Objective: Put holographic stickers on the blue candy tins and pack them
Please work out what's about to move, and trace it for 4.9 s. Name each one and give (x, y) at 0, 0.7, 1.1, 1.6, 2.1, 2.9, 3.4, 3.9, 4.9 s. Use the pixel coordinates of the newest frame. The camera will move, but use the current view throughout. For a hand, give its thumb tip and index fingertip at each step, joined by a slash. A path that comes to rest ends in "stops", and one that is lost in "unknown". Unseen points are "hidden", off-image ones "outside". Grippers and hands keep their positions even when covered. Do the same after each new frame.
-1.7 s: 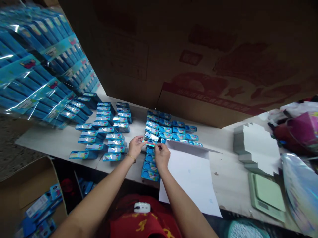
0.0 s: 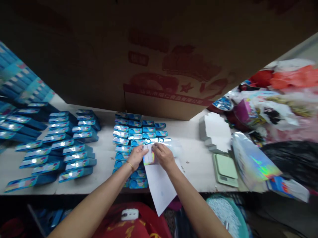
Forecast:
holographic sticker sheet with white backing: (161, 175) (164, 172) (164, 171) (164, 171) (164, 171) (166, 178) (167, 179) (169, 175) (166, 175)
holographic sticker: hidden hidden (137, 158) (118, 159) (119, 158) hidden hidden hidden hidden
holographic sticker: hidden hidden hidden hidden hidden hidden hidden (160, 159) (119, 165)
left hand: (151, 149)/(151, 148) (150, 147)/(150, 148) (129, 152)/(133, 146) (112, 159)/(111, 154) (113, 160)/(117, 156) (152, 155)/(154, 152) (156, 155)/(157, 152) (148, 149)/(149, 144) (114, 163)/(114, 158)
right hand: (155, 151)/(152, 147) (159, 154)/(156, 152) (144, 158)/(143, 159) (124, 159)/(123, 161) (125, 163)/(122, 157) (167, 164)/(158, 155) (160, 155)/(155, 149) (166, 167)/(164, 169) (125, 165)/(124, 167)

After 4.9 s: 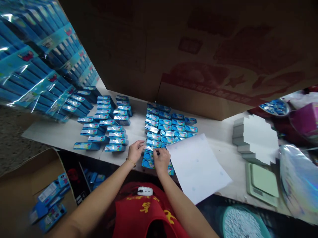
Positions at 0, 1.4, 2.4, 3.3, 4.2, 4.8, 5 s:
holographic sticker: hidden hidden (150, 163) (151, 157) stops
left hand: (146, 145)/(145, 141) (194, 150)/(193, 150) (145, 159)/(145, 158) (154, 142)/(155, 139) (195, 154)/(197, 153) (199, 148)/(199, 148) (202, 149)/(202, 148)
right hand: (156, 149)/(155, 151) (195, 148)/(189, 142) (157, 163)/(156, 167) (181, 143)/(175, 134) (201, 149)/(197, 147) (208, 151)/(203, 144) (205, 149)/(199, 141)

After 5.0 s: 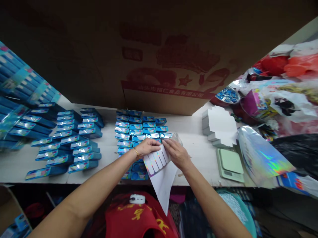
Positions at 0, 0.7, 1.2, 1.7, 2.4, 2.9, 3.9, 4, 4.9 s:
holographic sticker sheet with white backing: (162, 169) (165, 161) (168, 159) (168, 159) (168, 159) (168, 159) (168, 159) (168, 159) (165, 161)
holographic sticker: hidden (162, 154) (119, 177) (118, 175) hidden hidden (103, 171) stops
row of blue candy tins: (124, 162) (124, 162) (124, 162) (124, 162) (122, 157) (110, 158) (105, 158) stops
row of blue candy tins: (122, 125) (122, 125) (122, 125) (122, 125) (122, 125) (122, 125) (119, 121) (115, 122) (108, 117)
left hand: (162, 149)/(164, 148) (149, 141)/(151, 136) (111, 174)/(115, 172) (112, 174)/(113, 174) (129, 173)/(132, 159) (114, 172)/(116, 159) (119, 122)/(122, 116) (116, 122)/(118, 116) (115, 124)/(120, 118)
right hand: (167, 148)/(161, 141) (168, 162)/(168, 164) (124, 178)/(125, 182) (122, 175)/(124, 178) (116, 169)/(121, 154) (97, 169)/(105, 152) (112, 145)/(115, 136) (107, 144)/(110, 135) (164, 147)/(155, 141)

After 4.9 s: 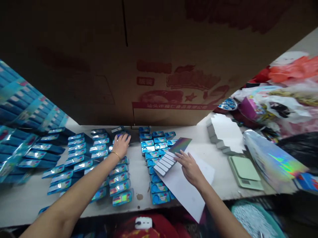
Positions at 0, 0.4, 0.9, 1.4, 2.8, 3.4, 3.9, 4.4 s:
holographic sticker sheet with white backing: (185, 177) (189, 179) (196, 180) (197, 179) (200, 175) (199, 169) (197, 165) (184, 181)
left hand: (130, 143)/(133, 137) (166, 163)/(162, 155) (188, 167)/(189, 163) (186, 166)/(188, 162) (154, 197)/(150, 191) (153, 187)/(153, 184) (196, 162)/(195, 160) (183, 162)/(182, 154)
right hand: (184, 163)/(173, 158) (184, 168)/(177, 161) (194, 156)/(188, 152) (199, 160)/(194, 159) (166, 196)/(166, 200) (192, 182)/(189, 171) (205, 174)/(203, 166) (186, 155)/(178, 152)

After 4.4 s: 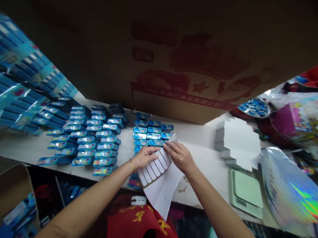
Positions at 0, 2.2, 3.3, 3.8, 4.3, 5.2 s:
holographic sticker sheet with white backing: (160, 176) (153, 153) (159, 165) (158, 168) (159, 169) (156, 162)
left hand: (161, 157)/(165, 149) (133, 112)/(133, 109) (156, 143)/(157, 135) (155, 137)/(157, 138) (156, 140)/(158, 142) (137, 124)/(144, 124)
right hand: (169, 152)/(162, 145) (143, 114)/(142, 116) (169, 143)/(170, 136) (165, 137)/(161, 131) (163, 141)/(159, 138) (151, 119)/(151, 123)

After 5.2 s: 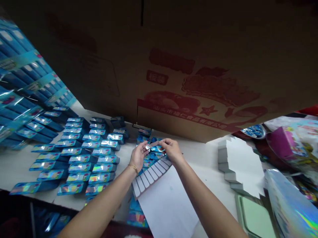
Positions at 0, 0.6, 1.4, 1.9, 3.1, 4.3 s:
holographic sticker sheet with white backing: (166, 202) (166, 202) (166, 202) (166, 202) (173, 205) (171, 219)
holographic sticker: (155, 143) (140, 137) (141, 138) (144, 139) stops
left hand: (143, 143)/(149, 143) (136, 136)/(136, 131) (134, 136)/(137, 133) (136, 141)/(138, 137) (172, 168)/(172, 167) (153, 177)/(160, 170)
right hand: (160, 141)/(159, 144) (146, 138)/(144, 139) (146, 139)/(147, 138) (151, 146)/(147, 141) (183, 185)/(174, 175) (188, 162)/(185, 165)

